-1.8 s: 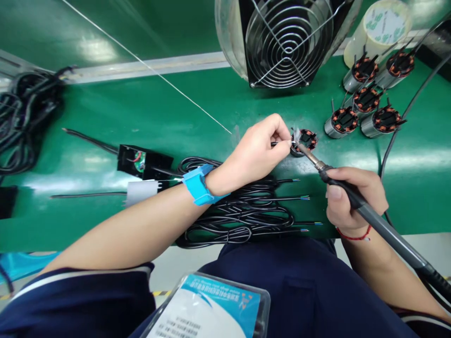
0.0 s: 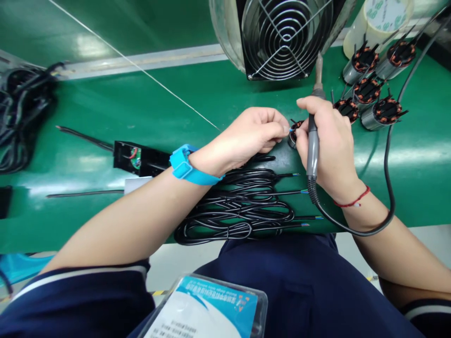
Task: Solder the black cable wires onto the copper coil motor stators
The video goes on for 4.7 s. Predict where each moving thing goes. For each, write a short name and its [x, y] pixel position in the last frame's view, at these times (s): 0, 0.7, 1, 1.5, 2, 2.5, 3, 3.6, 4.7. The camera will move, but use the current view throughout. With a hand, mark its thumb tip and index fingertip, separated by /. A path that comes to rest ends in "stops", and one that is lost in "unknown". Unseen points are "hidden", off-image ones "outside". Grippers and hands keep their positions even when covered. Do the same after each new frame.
soldering iron: [314, 131] [321, 134] [315, 138] [358, 190] [355, 190] [354, 192] [351, 194] [354, 189] [315, 137]
right hand: [298, 133]/[293, 106] [302, 136]/[299, 109] [300, 137]/[293, 112] [327, 173]/[339, 155] [325, 175]/[334, 161] [326, 175]/[331, 166] [321, 177]/[324, 170] [322, 175]/[335, 156] [301, 131]/[294, 112]

